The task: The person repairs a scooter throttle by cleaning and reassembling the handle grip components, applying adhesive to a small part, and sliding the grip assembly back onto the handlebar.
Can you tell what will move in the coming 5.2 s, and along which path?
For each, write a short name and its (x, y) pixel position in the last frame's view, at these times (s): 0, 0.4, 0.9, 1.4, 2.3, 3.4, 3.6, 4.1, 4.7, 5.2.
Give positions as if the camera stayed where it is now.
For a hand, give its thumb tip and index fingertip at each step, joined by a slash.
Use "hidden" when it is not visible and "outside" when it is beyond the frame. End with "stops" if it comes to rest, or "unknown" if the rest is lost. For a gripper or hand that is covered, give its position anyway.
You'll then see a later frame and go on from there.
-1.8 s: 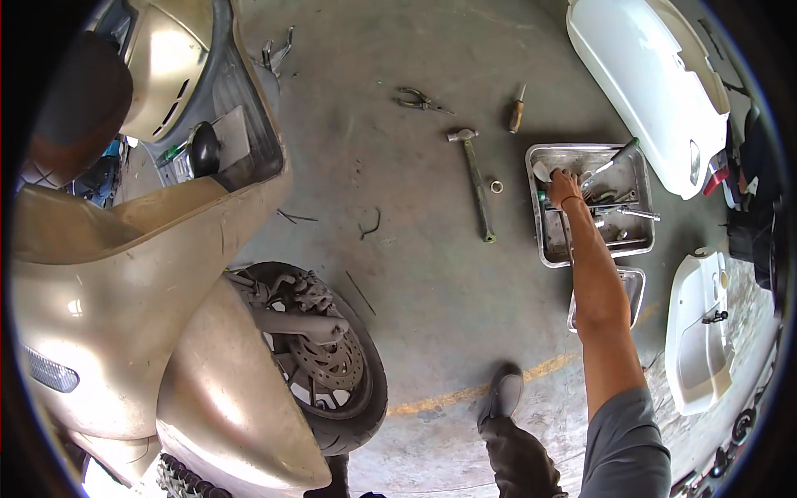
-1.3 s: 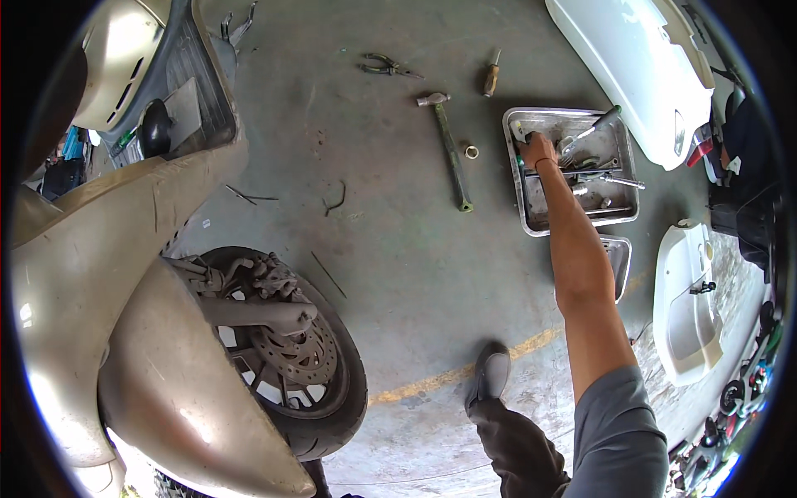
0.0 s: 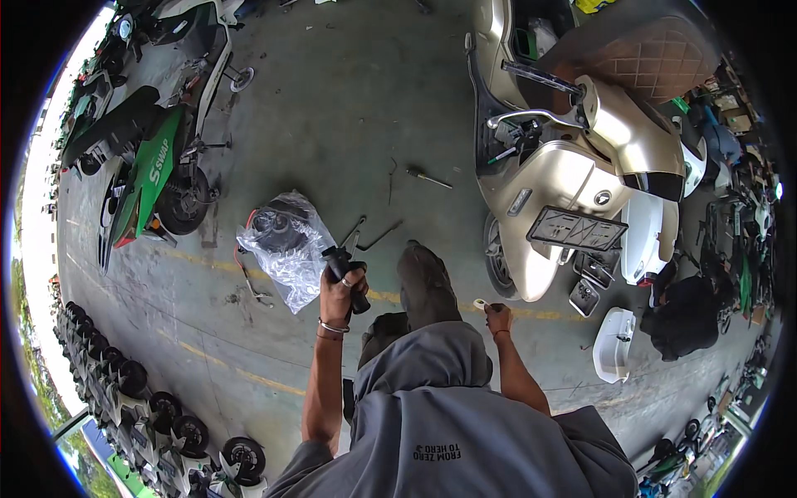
black throttle grip: (346, 279) (323, 140) (427, 79) (450, 141) (445, 148) (444, 144) stops
small white glue bottle: (481, 305) (436, 220) (436, 150) (443, 171) (440, 169) (448, 165) (448, 165) (448, 165) (448, 165) (436, 158)
left hand: (359, 270)/(355, 264) (333, 134)/(329, 131) (425, 83)/(432, 81) (445, 146)/(447, 149) (441, 155)/(446, 159) (441, 148)/(450, 152) (440, 144)/(451, 148) (439, 145)/(449, 149) (442, 145)/(448, 148) (444, 150)/(450, 151)
right hand: (486, 305)/(490, 306) (434, 220)/(442, 225) (436, 156)/(442, 162) (440, 175)/(442, 178) (435, 169)/(437, 174) (470, 165)/(473, 168) (476, 163)/(479, 166) (473, 166)/(479, 169) (451, 184)/(455, 189) (436, 158)/(437, 160)

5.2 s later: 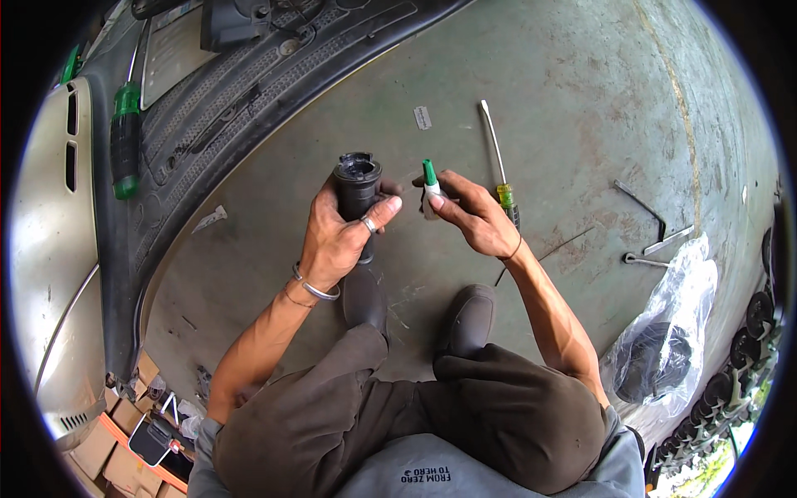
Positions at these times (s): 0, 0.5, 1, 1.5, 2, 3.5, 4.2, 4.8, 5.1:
black throttle grip: (357, 199) (339, 190) (371, 188) (376, 237) (388, 234) hidden (389, 237) (382, 226) (379, 226)
small white glue bottle: (431, 202) (416, 216) (458, 161) (463, 179) (481, 186) (452, 211) (472, 178) (484, 160) (463, 171)
green glue cap: (430, 173) (385, 187) (392, 205) hidden hidden (395, 197) stops
left hand: (395, 199)/(379, 177) (396, 181)/(377, 177) (398, 195)/(372, 183) (383, 200)/(401, 194) (420, 259)/(393, 199) unknown
right hand: (431, 200)/(424, 189) (404, 201)/(393, 213) (451, 163)/(447, 148) (455, 189)/(462, 156) (473, 195)/(482, 164) (447, 224)/(455, 193) (477, 184)/(474, 154) (480, 164)/(484, 139) (463, 178)/(464, 160)

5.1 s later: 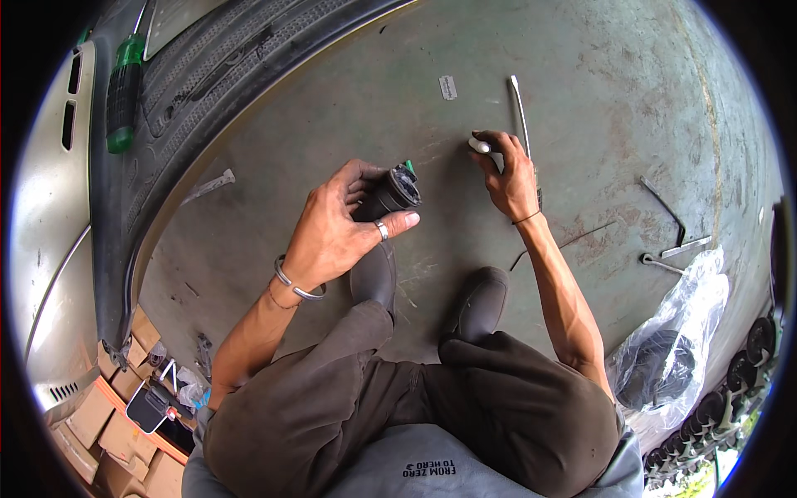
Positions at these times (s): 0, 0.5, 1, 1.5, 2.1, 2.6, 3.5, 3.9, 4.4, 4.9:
black throttle grip: (389, 195) (375, 192) (372, 192) (363, 197) (355, 200) (309, 182) (355, 243) (362, 240) (366, 233) (367, 232)
small black plastic fragment: hidden hidden outside outside (454, 25) (460, 134) (384, 204) stops
left hand: (417, 217)/(387, 180) (402, 217)/(378, 186) (402, 217)/(376, 185) (393, 222)/(367, 189) (384, 221)/(353, 184) (328, 189)/(305, 174) (381, 265)/(350, 231) (381, 260)/(352, 227) (380, 257)/(352, 220) (372, 254)/(349, 225)
right hand: (480, 154)/(482, 135) (497, 151)/(497, 128) (451, 13)/outside outside (460, 34)/(463, 20) (463, 137)/(471, 129) (389, 194)/(389, 208) (391, 194)/(385, 207) (390, 198)/(384, 210) (388, 197)/(391, 208)

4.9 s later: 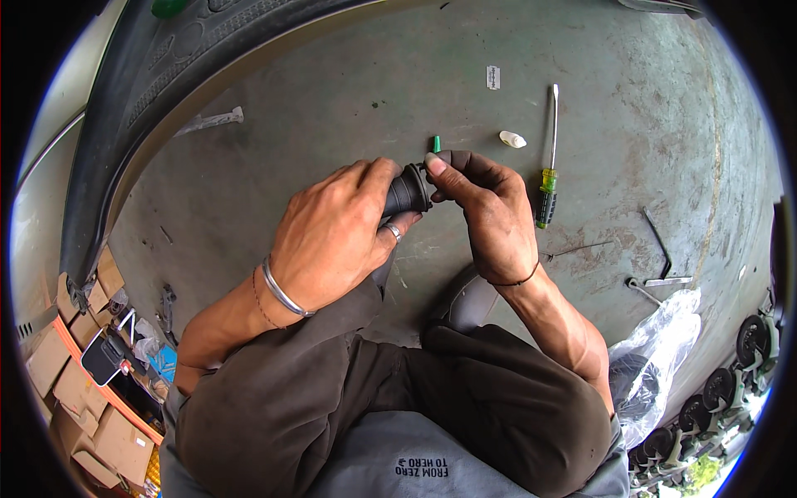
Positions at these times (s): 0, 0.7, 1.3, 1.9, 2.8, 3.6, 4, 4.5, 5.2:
black throttle grip: (402, 193) (400, 191) (397, 191) (386, 199) (383, 210) (382, 211) (385, 211) (380, 221) (385, 222)
small black plastic fragment: (423, 166) (421, 162) (418, 164) (422, 173) (429, 183) (425, 188) (427, 189) (430, 194) (438, 199)
left hand: (401, 218)/(385, 181) (399, 216)/(385, 175) (408, 213)/(384, 176) (417, 228)/(391, 188) (418, 245)/(397, 205) (419, 242)/(391, 206) (414, 237)/(398, 216) (409, 229)/(412, 224) (414, 235)/(416, 225)
right hand: (433, 162)/(427, 175) (433, 163)/(434, 172) (445, 161)/(434, 163) (452, 172)/(444, 151) (442, 195)/(432, 174) (442, 192)/(432, 178) (444, 201)/(432, 184) (442, 238)/(433, 177) (440, 243)/(437, 189)

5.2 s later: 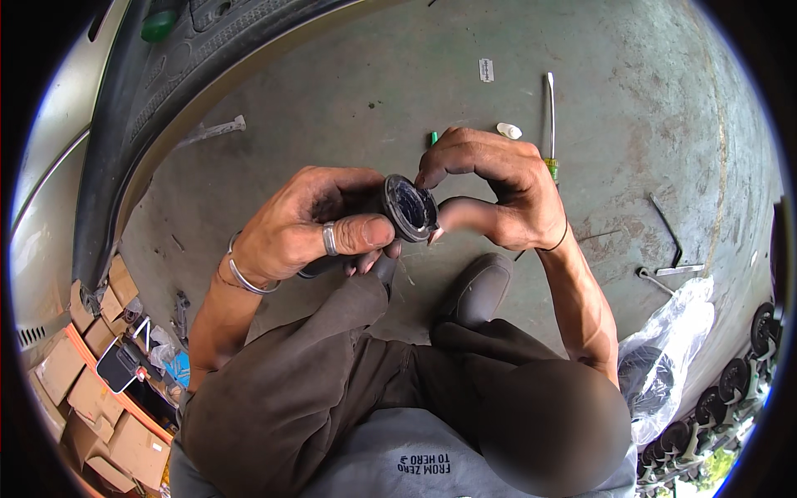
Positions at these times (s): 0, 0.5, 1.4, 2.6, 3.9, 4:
black throttle grip: (374, 217) (379, 199) (360, 192) hidden (437, 178) (464, 171)
left hand: (399, 227)/(408, 219) (384, 220)/(393, 172) (362, 215)/(390, 186) unknown
right hand: (433, 236)/(425, 182) (445, 203)/(434, 153) (428, 241)/(421, 167) unknown

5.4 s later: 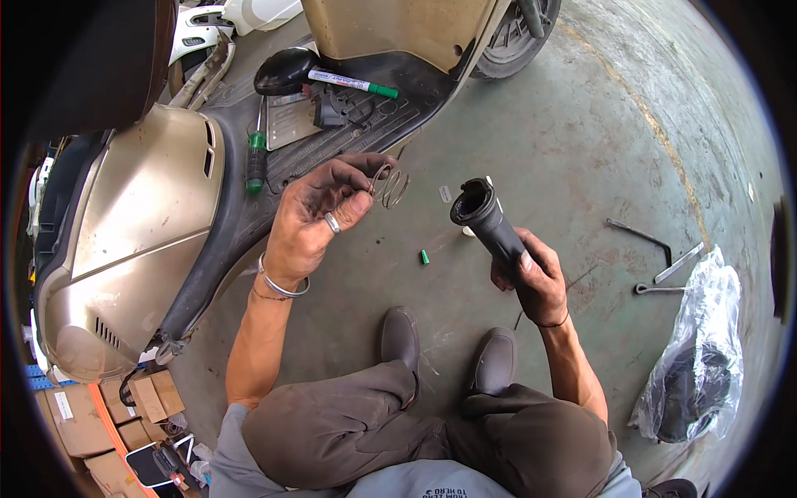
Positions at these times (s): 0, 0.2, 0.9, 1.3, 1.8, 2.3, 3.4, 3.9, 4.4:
black throttle grip: (494, 232) (494, 239) (474, 256) stops
metal coil spring: (390, 186) (397, 203) (418, 218) (424, 222) stops
left hand: (369, 200)/(370, 192) (376, 216)/(374, 209) (400, 234)/(394, 222) (403, 235)/(395, 228) (399, 237)/(390, 229) (405, 237)/(398, 228) (405, 232)/(397, 222) stops
right hand: (525, 257)/(492, 235) (524, 261)/(486, 245) (519, 262)/(476, 269) (518, 261)/(478, 281) (523, 258)/(473, 279) (520, 258)/(473, 277) (518, 254)/(468, 273) (515, 256)/(471, 275) (515, 260)/(478, 280)

